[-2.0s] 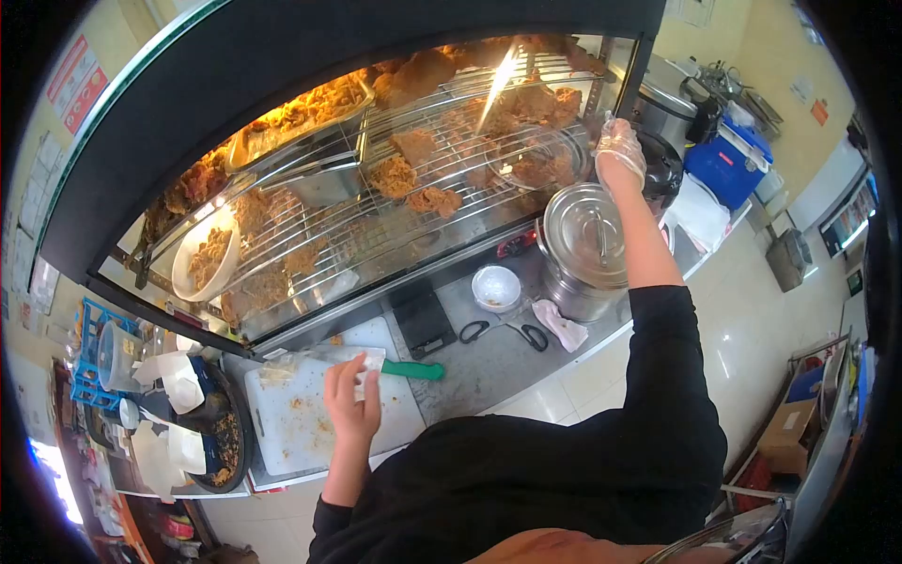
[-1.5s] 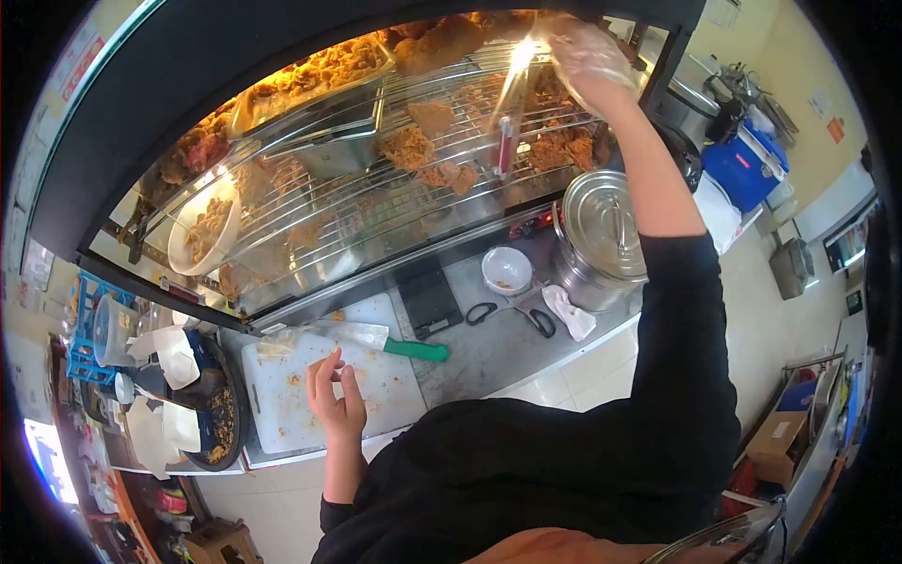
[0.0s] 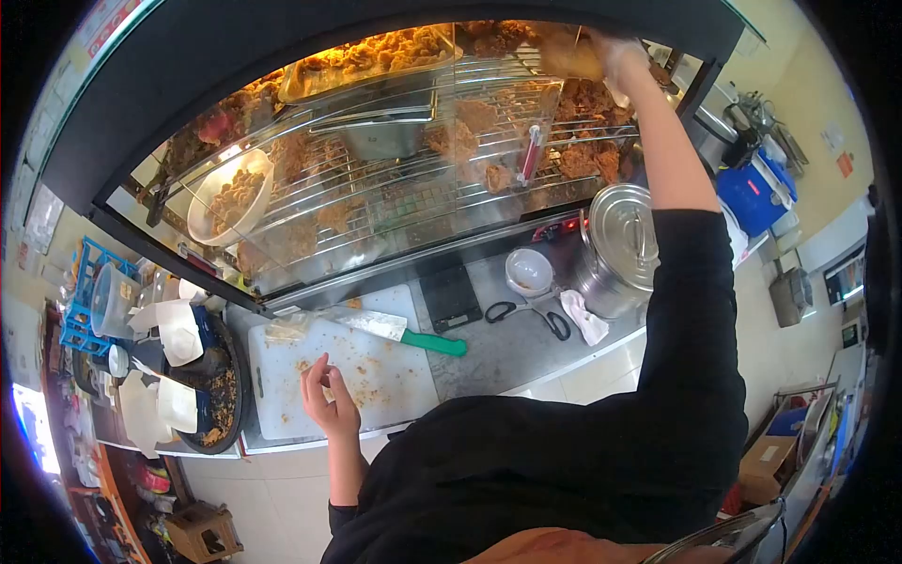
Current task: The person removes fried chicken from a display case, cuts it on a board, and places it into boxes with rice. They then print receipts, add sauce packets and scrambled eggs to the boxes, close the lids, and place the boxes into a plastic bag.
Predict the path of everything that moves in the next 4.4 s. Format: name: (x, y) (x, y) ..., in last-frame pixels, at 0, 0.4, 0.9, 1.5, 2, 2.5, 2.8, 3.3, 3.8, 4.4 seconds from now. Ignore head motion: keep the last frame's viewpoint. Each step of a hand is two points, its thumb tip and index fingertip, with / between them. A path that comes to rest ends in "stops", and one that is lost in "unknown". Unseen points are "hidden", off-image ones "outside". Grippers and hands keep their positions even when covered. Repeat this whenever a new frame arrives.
fried chicken piece: (567, 54) (631, 110) (321, 385) (305, 376) (332, 369) (339, 373) (330, 378) stops
fried chicken piece: hidden (634, 178) (375, 397) (361, 389) stops
green-handled knife: (397, 331) (397, 331) (387, 328) (374, 324) (383, 346) (389, 383) (391, 371) (390, 371) (371, 382) (359, 380)
left hand: (333, 370)/(325, 356) (319, 371)/(312, 356) (247, 410)/(240, 398) (294, 393)/(277, 368) (355, 393)/(320, 367) (334, 389)/(316, 372) (298, 350)/(292, 339) (327, 326)/(328, 317) (305, 334)/(304, 321) (305, 334)/(306, 323)
right hand: (616, 74)/(589, 29) (660, 131)/(662, 117) (339, 379)/(338, 366) (399, 339)/(407, 325) (420, 378)/(440, 368) (434, 405)/(450, 393) (421, 387)/(431, 375) (408, 382)/(425, 370) (385, 399)/(414, 388) (373, 397)/(397, 388)

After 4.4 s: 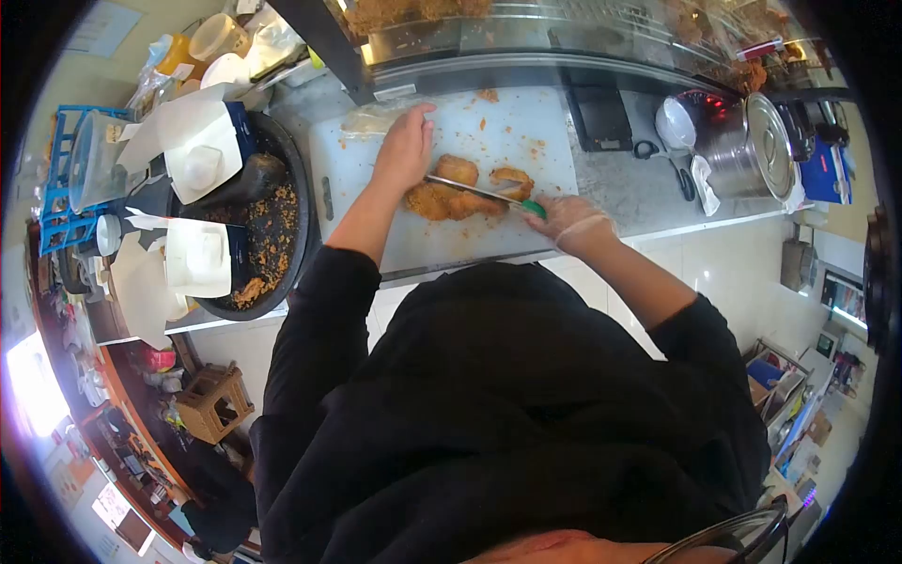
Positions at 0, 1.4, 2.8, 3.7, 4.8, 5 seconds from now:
fried chicken piece: (441, 188) (441, 188) (441, 188) (441, 188) (245, 161) (210, 174)
fried chicken piece: (493, 195) (493, 195) (483, 212) (223, 258) stops
green-handled knife: (483, 193) (465, 228) (507, 135) stops
left hand: (428, 124)/(428, 110) (410, 155)/(411, 139) (292, 293)/(266, 285) (235, 357)/(215, 359) (238, 380)/(219, 384) (241, 375)/(221, 380)
right hand: (524, 216)/(543, 209) (500, 259)/(525, 253) (474, 228)/(482, 200) (251, 256)/(228, 224) (238, 192)/(224, 167) (202, 196)/(181, 167)

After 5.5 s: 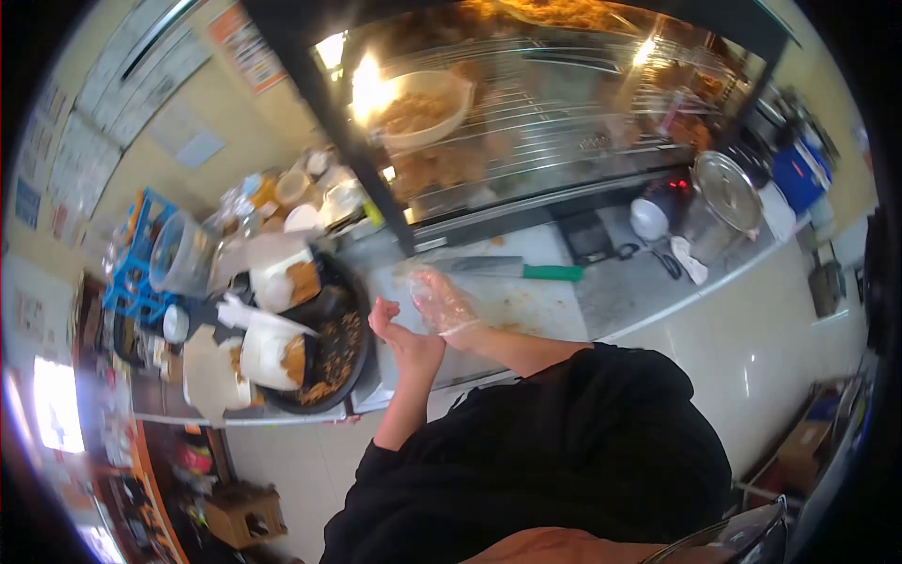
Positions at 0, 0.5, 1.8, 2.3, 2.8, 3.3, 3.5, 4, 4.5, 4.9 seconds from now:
fried chicken piece: (303, 281) (303, 281) (303, 281) (303, 281) (258, 281) (171, 389) (159, 407) (148, 387) hidden hidden
fried chicken piece: (293, 360) (293, 360) (293, 360) (293, 360) (220, 399) (174, 471) (171, 469) (146, 438) (142, 402) (127, 406)
white takeout box with rice: (273, 351) (273, 351) (273, 351) (276, 353) (208, 397) (172, 477) (170, 475) (148, 447) (142, 402) (128, 405)
white takeout box with rice: (283, 276) (283, 276) (283, 276) (278, 269) (238, 282) (155, 387) (146, 408) (136, 390) (127, 367) (127, 367)
sliding glass door: (592, 120) (598, 111) (512, 188) hidden hidden hidden hidden hidden hidden hidden
left hand: (436, 315)/(375, 299) (547, 251)/(514, 201) (241, 403)/(232, 396) (249, 351)/(249, 352) (187, 401)/(195, 402) (167, 491)/(173, 489) (167, 493)/(172, 492) (145, 465)/(150, 466) (137, 409)/(141, 410) (127, 418)/(131, 412)
right hand: (416, 295)/(415, 278) (680, 143)/(670, 127) (325, 290)/(329, 281) (313, 254)/(327, 250) (280, 252)/(297, 249) (173, 371)/(182, 370) (157, 390)/(163, 390) (147, 378)/(153, 379) (113, 425)/(123, 423) (115, 435)/(114, 431)

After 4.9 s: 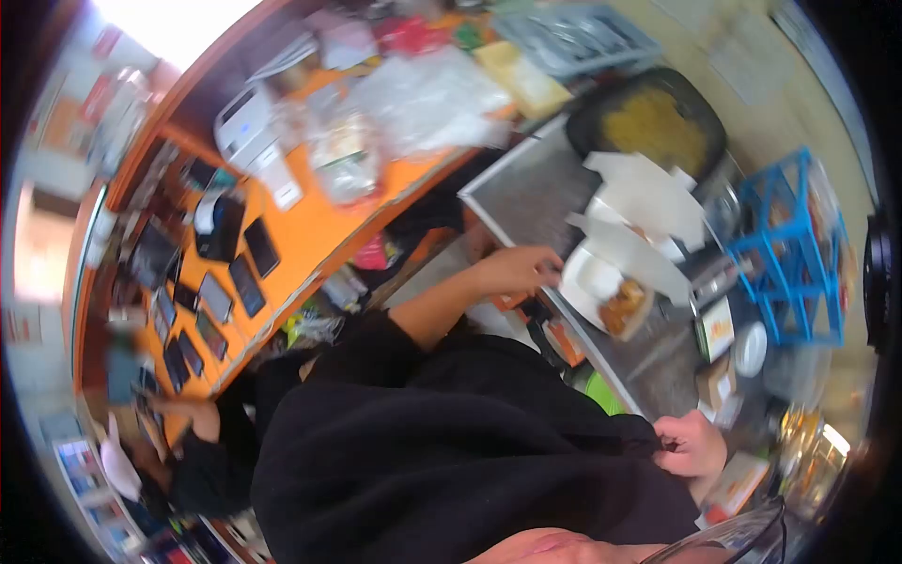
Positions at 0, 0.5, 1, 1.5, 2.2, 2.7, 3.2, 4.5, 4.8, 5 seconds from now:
printed receipt: hidden (204, 210) (204, 210) (208, 207) (211, 216) (185, 219) (219, 179) (266, 177) (255, 184) (216, 188)
small white order label: hidden hidden hidden hidden hidden hidden hidden (271, 154) (250, 140) (223, 141)
left hand: (557, 284)/(557, 267) (197, 561)/outside (190, 206)/(188, 208) (211, 219)/(201, 202) (199, 203)/(206, 210) (201, 205)/(206, 211) (197, 207)/(233, 190) (271, 170)/(275, 166) (253, 184)/(257, 181) (204, 181)/(217, 174)
right hand: (653, 460)/(656, 444) (516, 322)/(488, 331) (172, 184)/(189, 198) (208, 194)/(200, 189) (196, 204)/(207, 202) (177, 207)/(182, 201) (217, 187)/(221, 179) (269, 155)/(268, 152) (250, 141)/(245, 137) (231, 147)/(222, 139)

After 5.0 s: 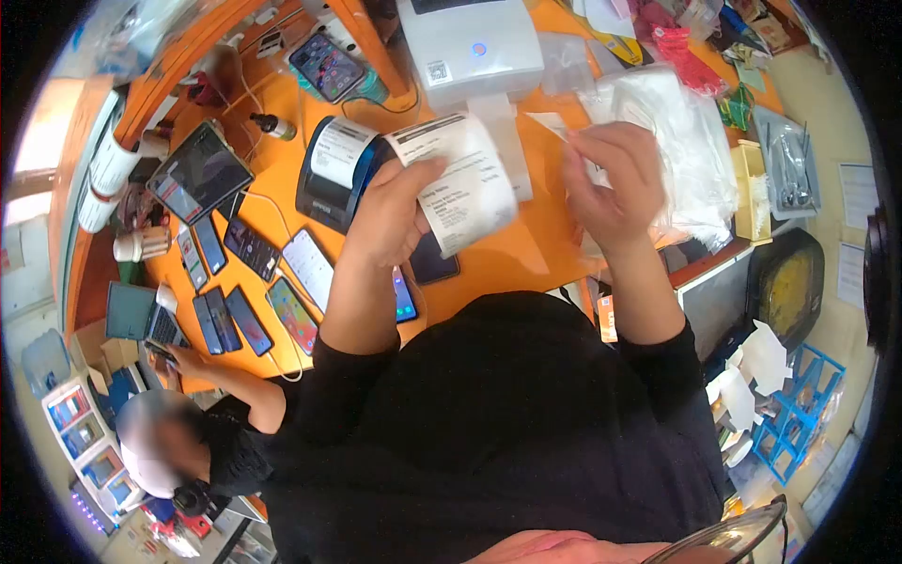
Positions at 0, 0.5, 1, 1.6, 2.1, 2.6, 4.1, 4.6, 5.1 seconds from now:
printed receipt: (457, 180) (688, 343) (772, 451) (775, 472) (779, 457) (781, 455) (779, 464) (764, 486) (760, 495)
small white order label: (552, 128) (690, 261) (760, 388) (777, 414) (783, 401) (785, 395) (790, 404) (777, 441) (773, 445)
brown sauce packets: hidden hidden hidden (806, 467) (814, 446) (813, 452) (735, 370) stops
green sauce packets: hidden hidden hidden hidden hidden hidden hidden (757, 460) (765, 476)
left hand: (436, 157)/(456, 146) (659, 272)/(658, 261) (757, 402)/(760, 391) (771, 434)/(779, 415) (775, 422)/(781, 401) (774, 417)/(780, 397) (781, 419)/(786, 402) (763, 460)/(767, 442) (760, 463)/(764, 444)
right hand: (560, 150)/(572, 138) (702, 317)/(707, 321) (739, 454)/(752, 454) (797, 475)/(800, 472) (809, 451)/(810, 452) (817, 463)/(819, 462) (758, 501)/(760, 499) (751, 473)/(750, 473) (768, 490)/(766, 490)

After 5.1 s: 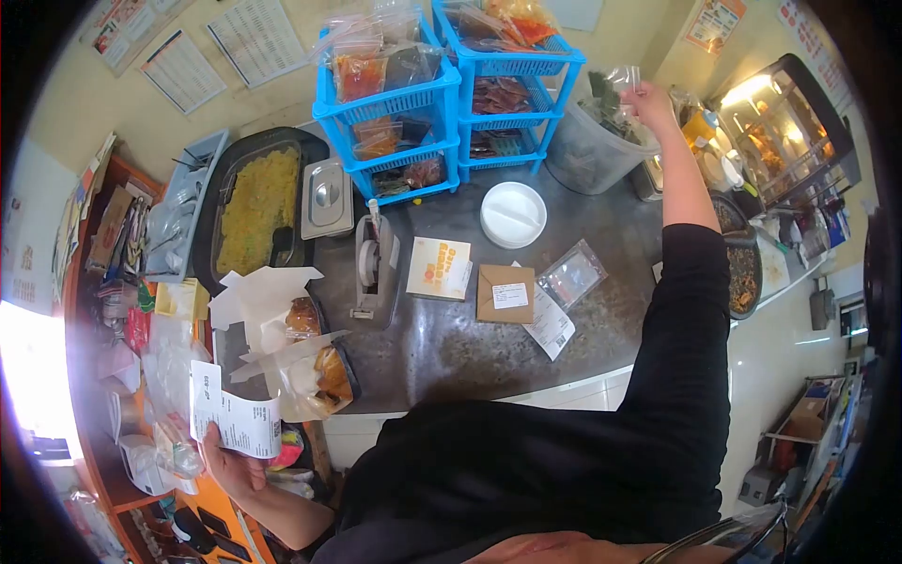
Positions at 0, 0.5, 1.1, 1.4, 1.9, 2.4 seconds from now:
printed receipt: (235, 419) (215, 428) (238, 380) (237, 371) (245, 370) (259, 362)
small white order label: (206, 381) (180, 392) (227, 356) (237, 352) (247, 352) (263, 342)
green sauce packets: (615, 96) (376, 178) (319, 368) (296, 381) stops
left hand: (206, 425)/(210, 399) (186, 437)/(183, 414) (213, 381)/(219, 367) (221, 363)/(201, 353) (245, 396)/(210, 358) (224, 320)/(231, 315)
right hand: (620, 90)/(624, 95) (345, 211)/(336, 205) (259, 388)/(246, 373) (221, 427)/(220, 418) (250, 413)/(251, 395) (216, 401)/(209, 391)

